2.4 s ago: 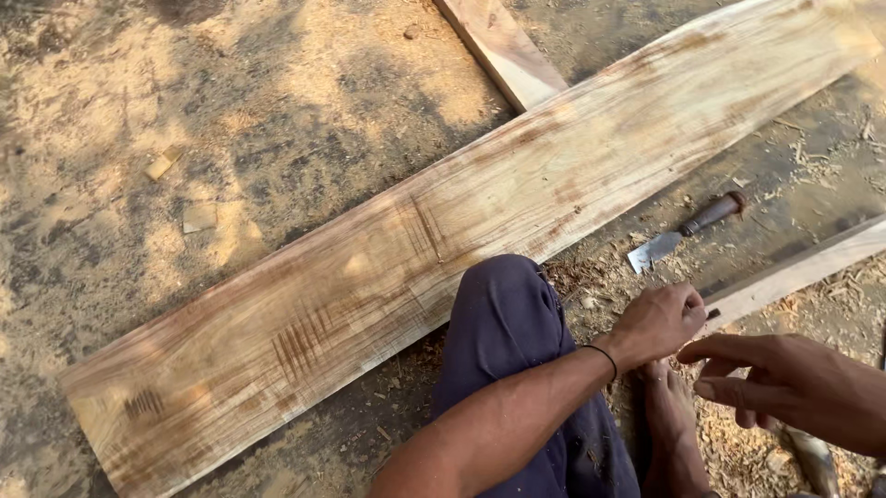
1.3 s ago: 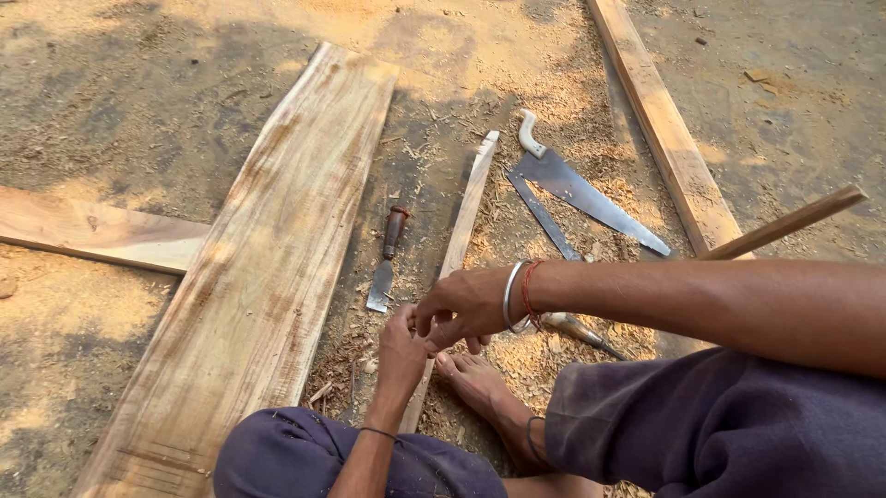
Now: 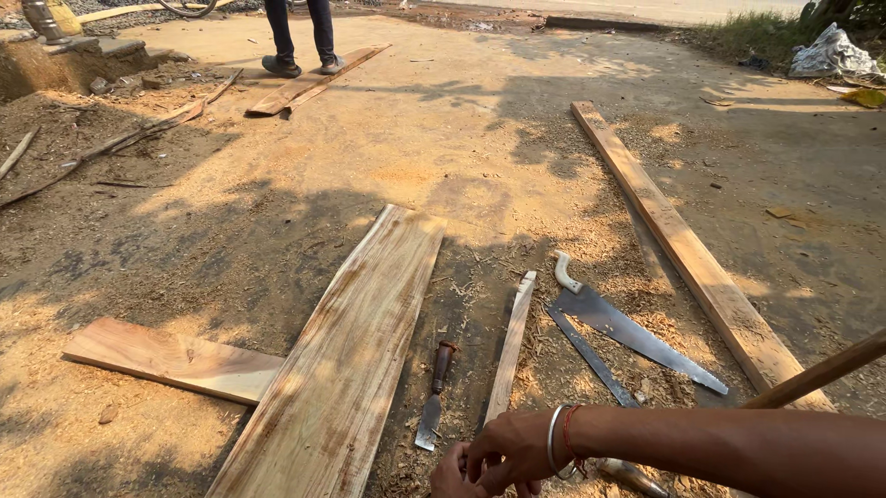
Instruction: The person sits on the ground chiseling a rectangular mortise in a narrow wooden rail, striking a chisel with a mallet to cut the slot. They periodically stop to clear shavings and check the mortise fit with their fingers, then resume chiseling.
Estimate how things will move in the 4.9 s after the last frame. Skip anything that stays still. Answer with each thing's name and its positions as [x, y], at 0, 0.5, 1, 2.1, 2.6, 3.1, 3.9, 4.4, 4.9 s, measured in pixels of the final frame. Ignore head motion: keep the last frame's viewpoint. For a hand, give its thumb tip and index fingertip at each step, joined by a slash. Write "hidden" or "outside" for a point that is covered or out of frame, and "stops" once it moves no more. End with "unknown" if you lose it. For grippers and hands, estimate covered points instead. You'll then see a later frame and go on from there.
left hand: [494, 467]/[476, 454] [494, 463]/[479, 453] [491, 455]/[491, 457] outside/[553, 488] [522, 445]/[524, 441] [440, 321]/[445, 325] [413, 324]/[417, 328] stops
right hand: [482, 490]/[477, 484] [481, 486]/[482, 485] [501, 478]/[504, 474] [558, 457]/[567, 457] [562, 429]/[565, 431] [479, 330]/[484, 340] [462, 322]/[470, 333] [455, 322]/[463, 334] [462, 330]/[472, 340]

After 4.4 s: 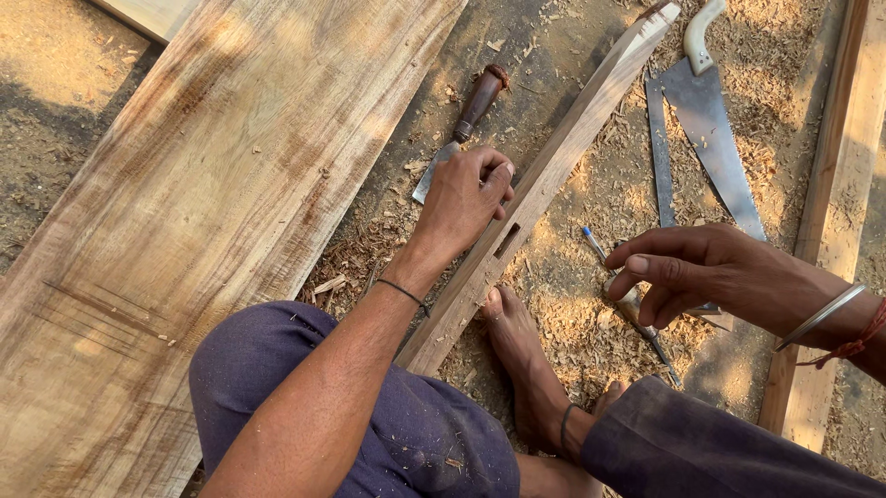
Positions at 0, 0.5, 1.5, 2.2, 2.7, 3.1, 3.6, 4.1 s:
left hand: [507, 170]/[507, 175] [506, 176]/[506, 181] [550, 322]/[546, 325] [553, 251]/[550, 255] [525, 224]/[524, 231] [515, 228]/[518, 233] [533, 229]/[534, 226] [556, 244]/[554, 242]
right hand: [641, 259]/[619, 263] [625, 259]/[617, 267] outside/[512, 443] [499, 364]/[514, 330] [487, 341]/[502, 314] [482, 344]/[490, 326] [492, 355]/[490, 332] [501, 368]/[498, 339]

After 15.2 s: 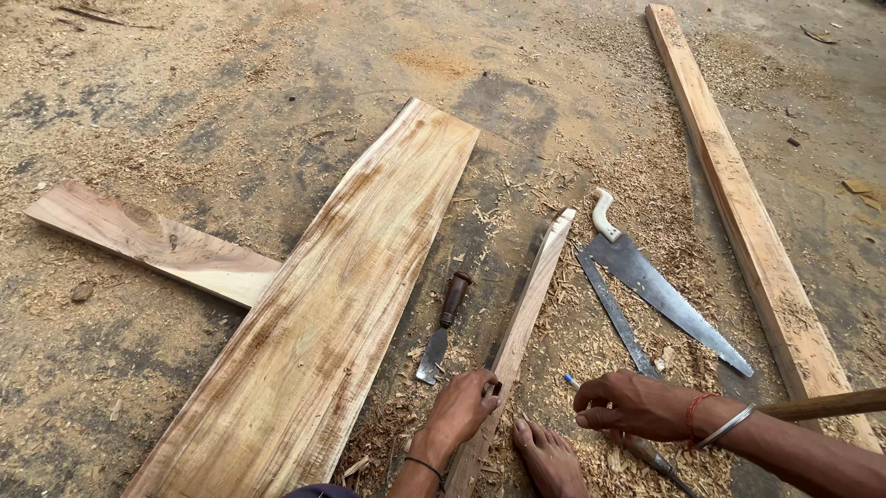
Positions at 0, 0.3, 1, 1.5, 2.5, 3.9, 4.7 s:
right hand: [578, 418]/[580, 419] [579, 414]/[582, 419] [573, 426]/[582, 428] [574, 435]/[582, 435] [578, 443]/[587, 437] [581, 447]/[591, 445] [584, 450]/[593, 447]

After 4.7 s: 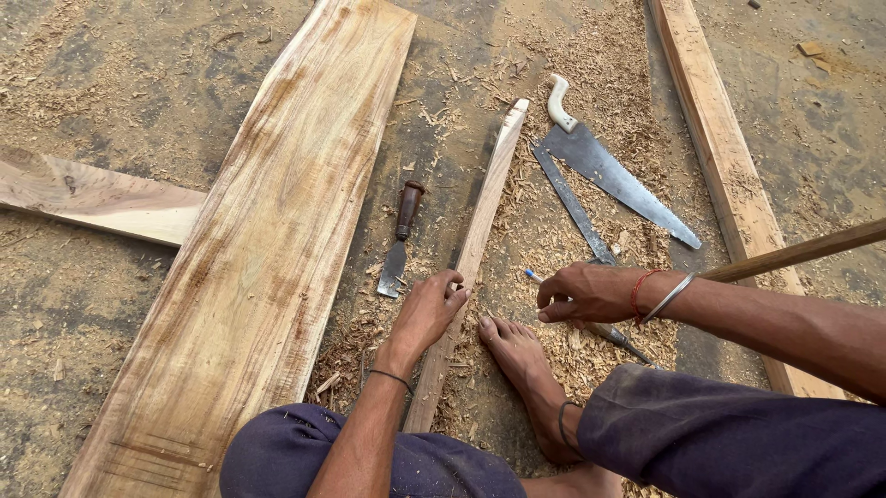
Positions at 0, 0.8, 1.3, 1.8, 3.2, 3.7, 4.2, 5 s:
narrow wooden rail with mortise slot: [467, 266] [467, 266] [467, 266] [467, 266] [467, 266] [552, 215] [495, 167] [488, 171]
left hand: [464, 294]/[460, 283] [489, 394]/[484, 372] outside outside [759, 464]/[673, 404] [556, 312]/[519, 275] [494, 249]/[466, 243] [480, 262]/[462, 257]
right hand: [538, 316]/[547, 313] [564, 363]/[567, 343] outside outside [764, 424]/[722, 402] [653, 277]/[640, 286] [491, 157]/[480, 154] [455, 151]/[460, 152]

